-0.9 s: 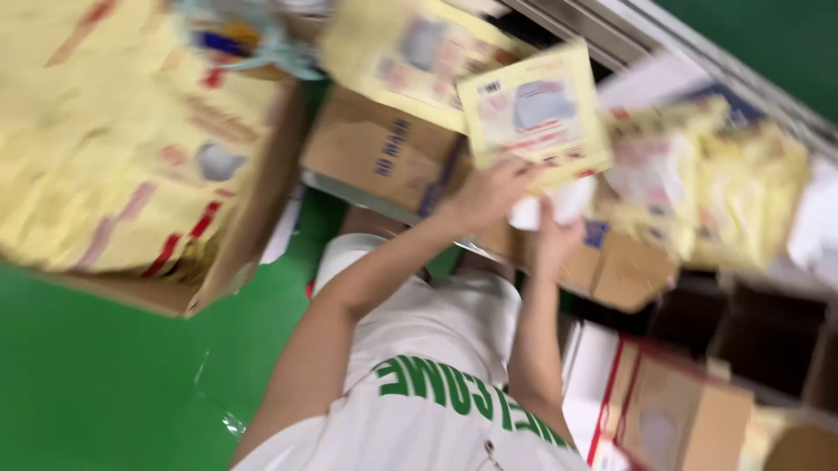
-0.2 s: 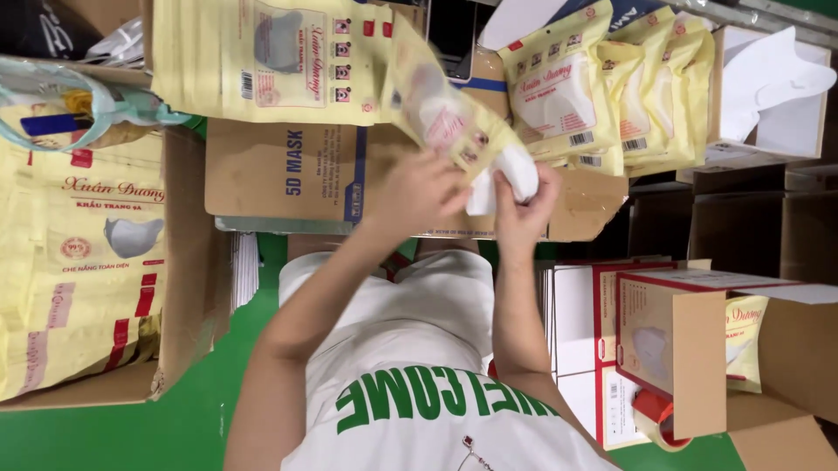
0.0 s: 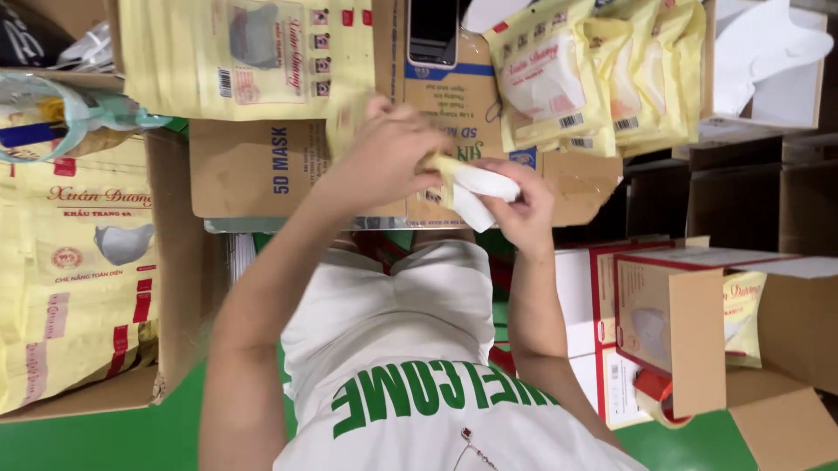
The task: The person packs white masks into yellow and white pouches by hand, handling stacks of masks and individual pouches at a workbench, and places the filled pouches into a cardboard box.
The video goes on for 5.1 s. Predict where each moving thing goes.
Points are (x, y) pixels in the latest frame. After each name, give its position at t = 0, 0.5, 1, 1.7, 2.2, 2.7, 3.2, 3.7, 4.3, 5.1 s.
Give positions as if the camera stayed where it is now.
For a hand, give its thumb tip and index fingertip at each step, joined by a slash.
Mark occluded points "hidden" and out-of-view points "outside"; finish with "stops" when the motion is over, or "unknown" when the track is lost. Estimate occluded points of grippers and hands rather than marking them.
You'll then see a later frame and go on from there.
yellow and white mask pouch: (386, 150) (405, 211) (416, 188) (397, 221) (410, 195) (409, 216) (411, 213) (528, 81) (539, 79) (539, 79)
left hand: (441, 176)/(441, 138) (454, 188)/(445, 171) (440, 144)/(435, 146) (438, 185)/(430, 177) (420, 153)/(415, 161) (424, 184)/(420, 175) (411, 207)/(418, 186) (541, 109)/(512, 56) (466, 155)/(451, 107) (397, 168)/(397, 157)
right hand: (488, 189)/(500, 168) (460, 208)/(456, 185) (472, 196)/(477, 169) (443, 193)/(442, 191) (462, 191)/(462, 188) (456, 198)/(457, 195) (474, 182)/(472, 175) (544, 155)/(561, 144) (453, 194)/(463, 175) (436, 184)/(434, 176)

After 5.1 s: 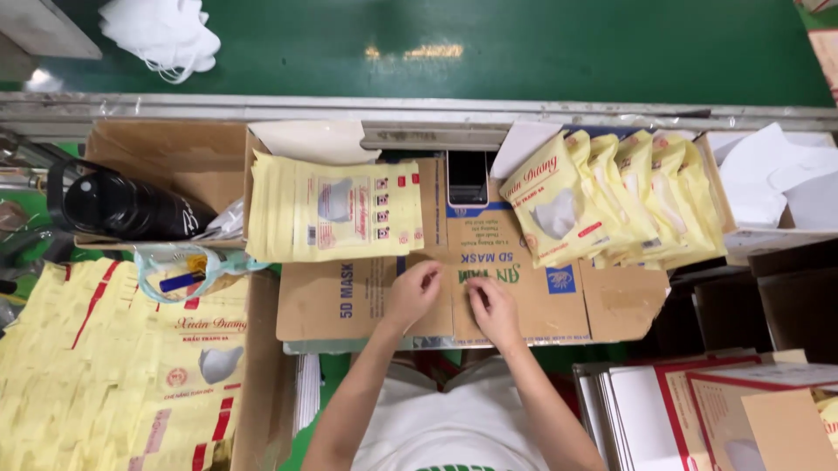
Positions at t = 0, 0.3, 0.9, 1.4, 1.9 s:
left hand: (439, 278)/(439, 269) (438, 277)/(438, 272) (436, 277)/(436, 272) (434, 272)/(434, 266) (430, 264)/(431, 256)

